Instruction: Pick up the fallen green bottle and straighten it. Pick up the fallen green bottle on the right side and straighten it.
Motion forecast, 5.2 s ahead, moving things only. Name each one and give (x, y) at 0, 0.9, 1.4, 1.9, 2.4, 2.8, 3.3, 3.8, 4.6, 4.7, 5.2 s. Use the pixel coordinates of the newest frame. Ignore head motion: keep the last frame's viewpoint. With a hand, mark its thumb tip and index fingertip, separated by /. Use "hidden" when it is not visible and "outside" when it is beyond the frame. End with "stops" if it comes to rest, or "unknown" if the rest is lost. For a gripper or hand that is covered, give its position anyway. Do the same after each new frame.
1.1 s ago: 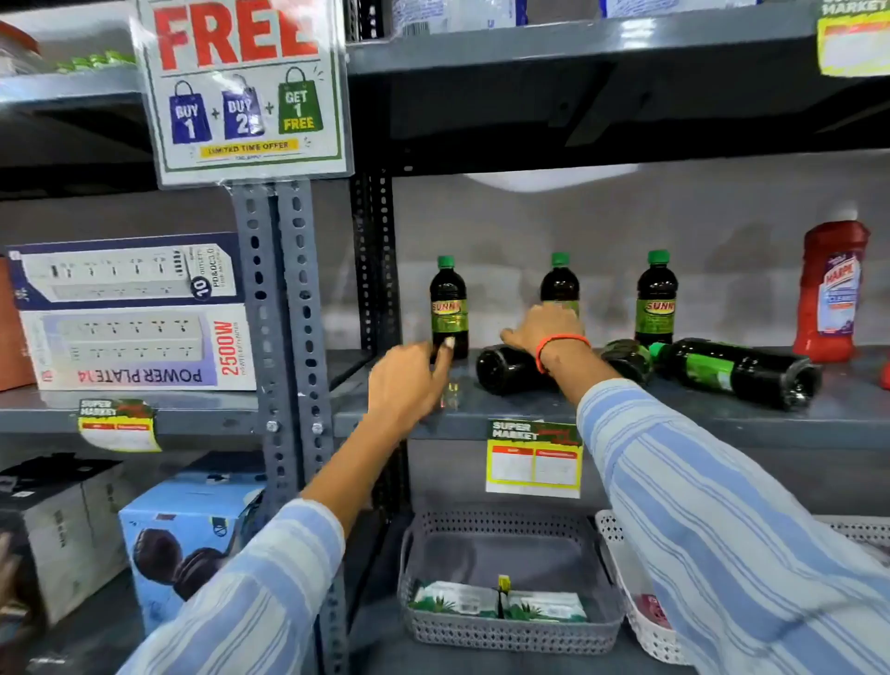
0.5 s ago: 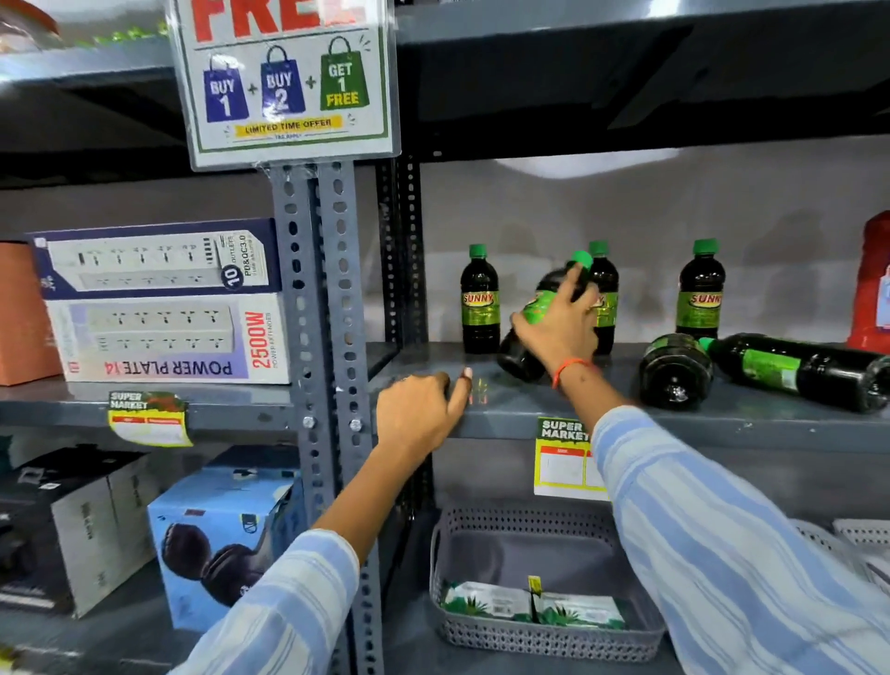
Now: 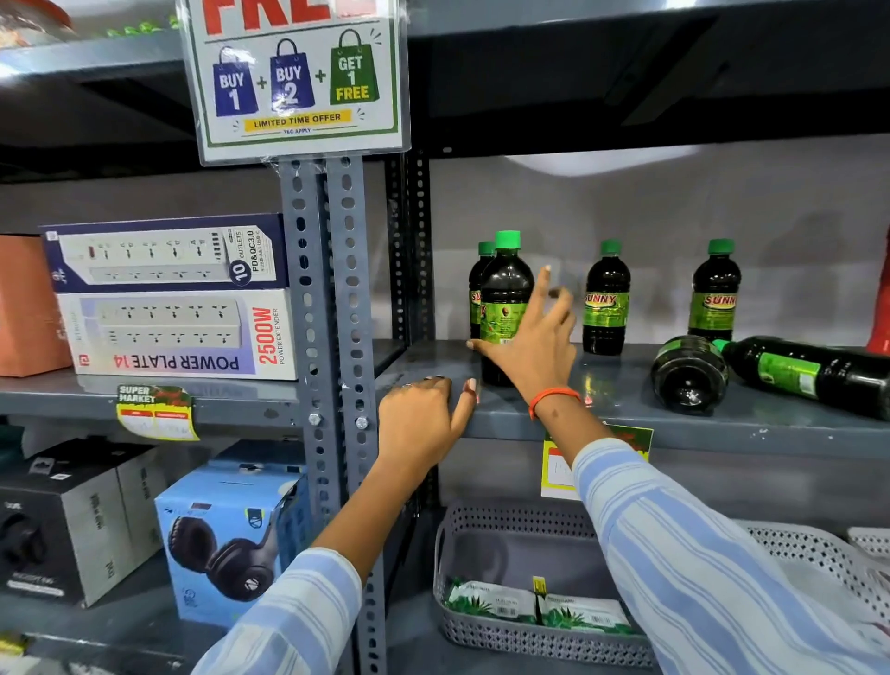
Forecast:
dark Sunny bottle with green cap: (506, 310) (485, 312) (482, 314) stops
dark Sunny bottle with green cap: (688, 373) (688, 373) (688, 373) (688, 373) (684, 359) (686, 314) (665, 313) (656, 312) (661, 317) (667, 318) (669, 320)
left hand: (469, 380)/(441, 412) (460, 384)/(440, 410) (470, 387)/(432, 343) (581, 406)/(548, 399) (622, 385)/(587, 420) (620, 392)/(589, 421) (616, 393)/(585, 416) (615, 392)/(584, 412) (618, 393)/(588, 420) (626, 394)/(588, 419) (742, 431)/(699, 370)
right hand: (469, 344)/(546, 274) (467, 362)/(477, 333) (461, 351)/(473, 333) (649, 320)/(673, 324) (646, 319)/(689, 307) (628, 339)/(702, 287) (617, 358)/(661, 323) (618, 370)/(640, 332) (640, 378)/(641, 345) (642, 379)/(645, 346) (800, 328)/(817, 312)

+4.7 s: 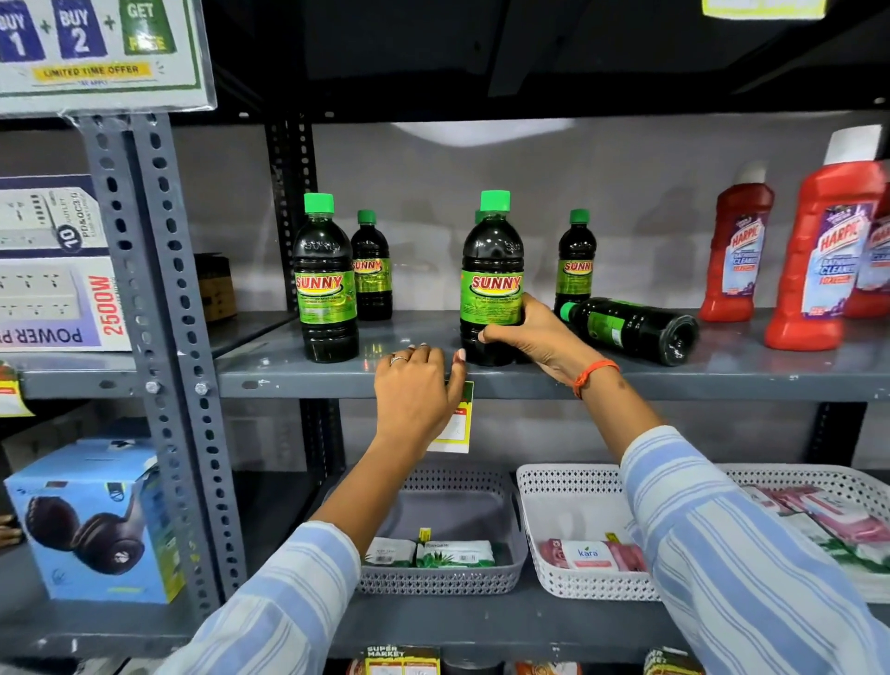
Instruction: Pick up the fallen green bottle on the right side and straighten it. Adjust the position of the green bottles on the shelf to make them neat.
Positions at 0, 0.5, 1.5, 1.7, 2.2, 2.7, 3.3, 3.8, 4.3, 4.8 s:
dark Sunny bottle with green cap: (629, 328) (629, 328) (629, 280) (628, 281) (627, 284) (624, 279) (625, 278) (652, 283) stops
left hand: (455, 352)/(433, 378) (542, 380)/(517, 328) (565, 385)/(542, 360) (567, 387)/(543, 361) (570, 398)/(541, 367) (571, 394)/(543, 364) (570, 392)/(543, 362) (580, 390)/(544, 365) (671, 337)/(623, 329) (659, 330)/(611, 313)
right hand: (475, 339)/(486, 309) (608, 288)/(627, 275) (604, 309)/(622, 304) (588, 321)/(625, 304) (588, 326)/(634, 307) (582, 331)/(625, 302) (593, 337)/(605, 317) (616, 332)/(625, 317) (676, 299)/(648, 309) (704, 284)/(703, 277)

